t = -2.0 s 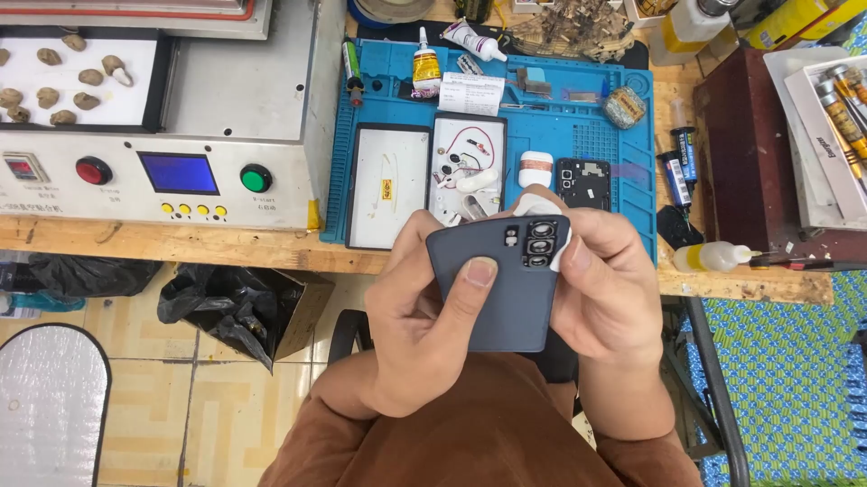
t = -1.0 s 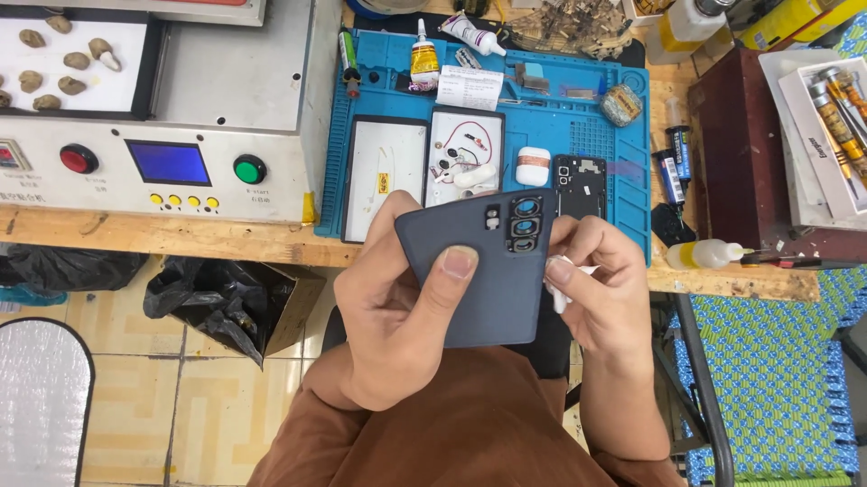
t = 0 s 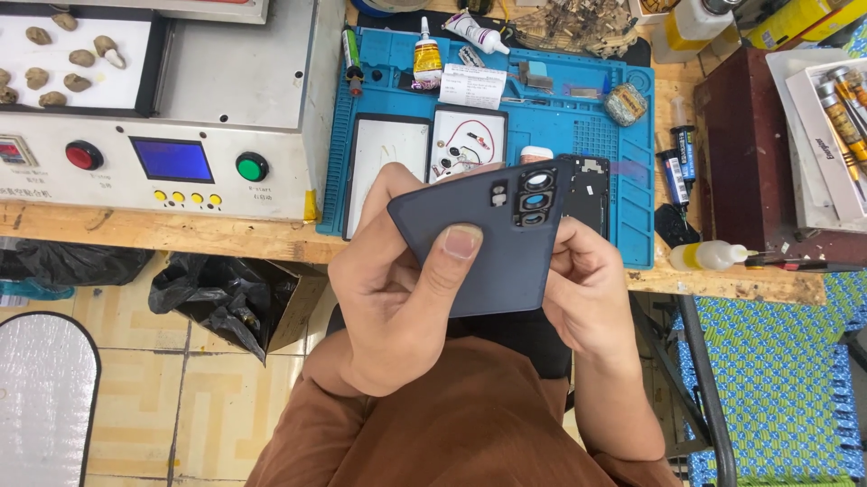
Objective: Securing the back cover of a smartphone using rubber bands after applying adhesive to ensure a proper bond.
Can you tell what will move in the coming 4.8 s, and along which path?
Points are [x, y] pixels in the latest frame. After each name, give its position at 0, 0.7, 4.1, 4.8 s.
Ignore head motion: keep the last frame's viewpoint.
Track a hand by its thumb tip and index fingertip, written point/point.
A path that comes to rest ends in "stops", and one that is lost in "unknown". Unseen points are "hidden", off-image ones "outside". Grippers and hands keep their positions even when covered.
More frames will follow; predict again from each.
dark blue phone back cover: [488, 241] [502, 250] [489, 243] [503, 264]
white cleaning wipe: hidden [586, 244] hidden [545, 262]
left hand: [465, 230]/[475, 226] [483, 244]/[489, 203] [473, 228]/[478, 193] [490, 263]/[489, 230]
right hand: [525, 261]/[535, 258] [570, 249]/[584, 235] unknown

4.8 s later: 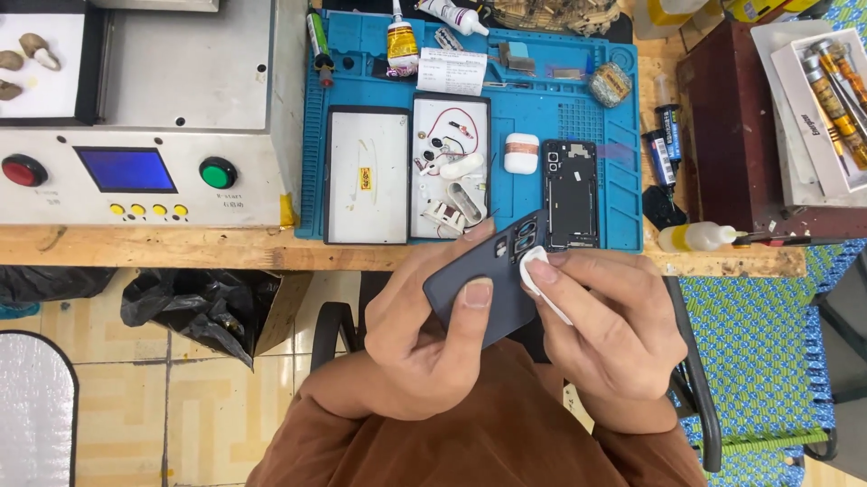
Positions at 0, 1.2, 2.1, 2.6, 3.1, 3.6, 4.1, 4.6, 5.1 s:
dark blue phone back cover: [493, 281] [496, 283] [495, 280] [499, 277] [488, 274] [485, 268] [487, 268] [476, 270] [475, 279]
white cleaning wipe: [536, 275] [551, 301] [532, 251] [534, 254] [572, 231] [544, 252] [546, 257] [543, 229] [540, 224]
left hand: [479, 282]/[477, 245] [480, 283]/[476, 241] [486, 256]/[496, 227] [491, 256]/[500, 227] [468, 251]/[473, 257] [468, 249]/[472, 212] [468, 247]/[473, 231] [457, 253]/[463, 241] [450, 266]/[453, 255]
right hand: [529, 270]/[540, 269] [554, 276]/[560, 278] [561, 252]/[536, 247] [563, 264]/[542, 250] [585, 231]/[587, 217] [548, 254]/[531, 245] [548, 258]/[535, 261] [544, 233]/[532, 222] [534, 236]/[517, 221]

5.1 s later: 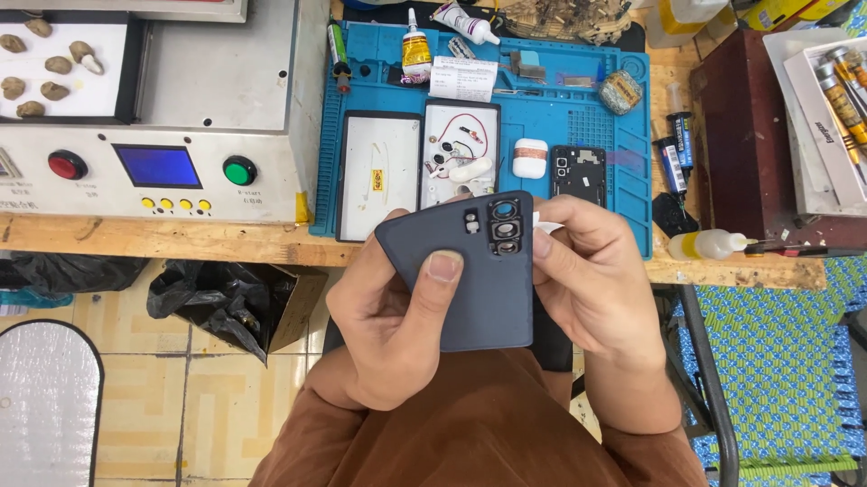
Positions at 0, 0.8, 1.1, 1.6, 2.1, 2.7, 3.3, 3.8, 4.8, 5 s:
dark blue phone back cover: [471, 273] [471, 261] [477, 266] [471, 260] [481, 264] [466, 252] [359, 275] [477, 277] [685, 182] [670, 173]
white cleaning wipe: [543, 226] [540, 221] [560, 235] [542, 213] [536, 193] [534, 227] [409, 213] [359, 139] stops
left hand: [447, 259]/[452, 251] [450, 248]/[455, 228] [456, 252]/[459, 239] [451, 246]/[452, 246] [458, 246]/[462, 236] [445, 240]/[446, 235] [341, 262]/[329, 256] [463, 257]/[452, 246] [580, 209]/[539, 168] [582, 207]/[542, 166]
right hand: [534, 236]/[518, 222] [536, 248]/[512, 230] [554, 251]/[553, 247] [572, 210]/[544, 212] [570, 217]/[508, 210] [541, 234]/[528, 224] [432, 206]/[422, 189] [525, 292]/[473, 257] [704, 188]/[702, 158] [694, 180]/[688, 151]

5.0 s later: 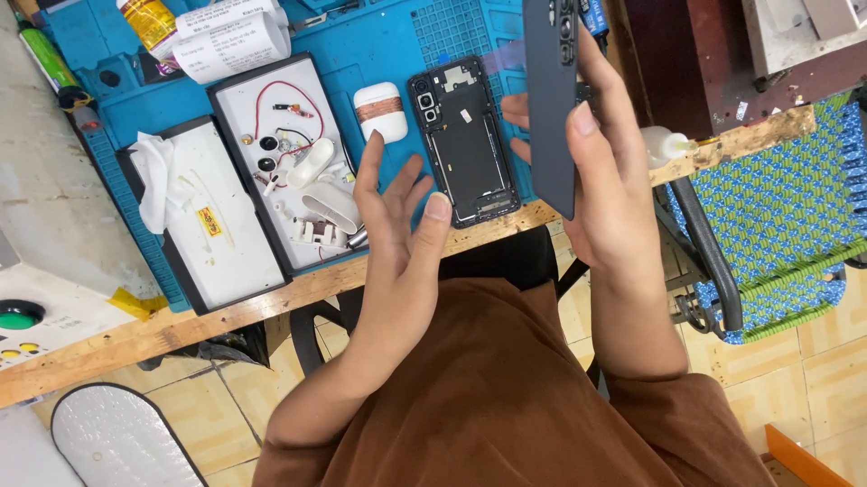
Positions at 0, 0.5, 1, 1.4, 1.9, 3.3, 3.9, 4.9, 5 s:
dark blue phone back cover: [551, 95] [565, 98] [568, 99] [606, 122] [656, 174] [419, 227] [416, 228] [437, 250] [456, 269]
black smartphone body: [463, 142] [463, 142] [456, 153] [431, 173] [418, 233] [437, 221] [430, 223] [446, 240] [463, 257]
left hand: [435, 205]/[380, 140] [454, 187]/[394, 125] [464, 184]/[387, 109] [449, 215]/[406, 152] [443, 286]/[386, 210] [400, 276]/[388, 201] [381, 254]/[377, 199] [435, 297]/[399, 219] [450, 308]/[424, 240]
right hand: [577, 113]/[576, 35] [598, 106]/[594, 27] [609, 119]/[591, 43] [660, 169]/[543, 107] [733, 234]/[564, 162] [417, 261]/[419, 215] [435, 274]/[446, 191] [482, 261]/[477, 209] [477, 260]/[473, 230]

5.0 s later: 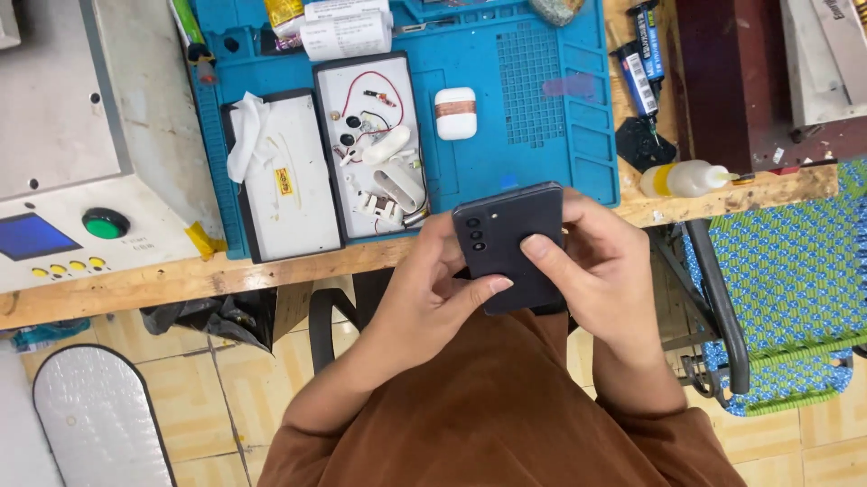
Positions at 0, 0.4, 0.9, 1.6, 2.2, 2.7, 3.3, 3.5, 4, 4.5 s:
dark blue phone back cover: [511, 248] [500, 273] [503, 283] [501, 255] [545, 185] hidden hidden hidden hidden hidden
black smartphone body: [511, 246] [501, 258] [503, 275] [500, 242] [542, 185] [543, 226] [505, 269] [507, 244] [507, 224] [500, 226]
clear protective film with blue tab: hidden hidden hidden hidden hidden [541, 223] [499, 271] [489, 286] [361, 411] hidden
left hand: [501, 280]/[486, 218] [487, 274]/[482, 245] [495, 282]/[487, 264] [478, 252]/[479, 225] [498, 262]/[484, 228] [448, 215]/[435, 160] [460, 228]/[463, 230] [480, 312]/[481, 299] [285, 431]/[292, 432] [175, 327]/[176, 333]
right hand: [533, 241]/[530, 218] [520, 270]/[523, 258] [534, 275]/[531, 261] [533, 257]/[531, 231] [558, 209]/[557, 195] [602, 213]/[462, 201] [556, 246]/[459, 244] [560, 223]/[469, 247] [568, 209]/[459, 205] [549, 209]/[457, 199]

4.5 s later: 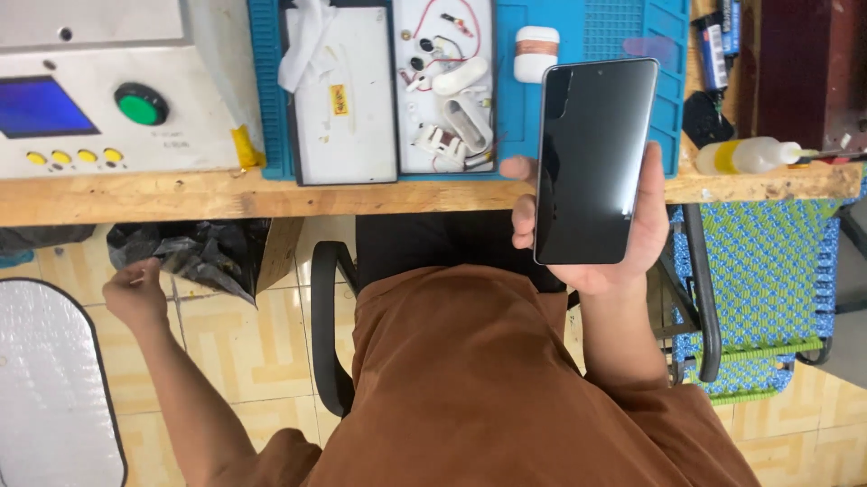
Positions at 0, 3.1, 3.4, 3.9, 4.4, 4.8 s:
dark blue phone back cover: hidden hidden hidden hidden [680, 225] [733, 182]
black smartphone body: [592, 162] [623, 268] [604, 237] [593, 236] [669, 222] [723, 173]
bunch of yellow rubber bands: hidden outside [599, 64] stops
single yellow rubber band: hidden hidden hidden hidden [673, 182] [720, 180]
left hand: [151, 261]/[151, 267] outside [591, 40]/[591, 20] [674, 152]/[665, 152] [624, 231]/[590, 269] [648, 345]/[667, 293]
right hand: [649, 150]/[551, 127] [629, 271]/[618, 230] [630, 236]/[613, 190] [621, 213]/[635, 135] [725, 195]/[730, 135] [788, 184]/[817, 134]

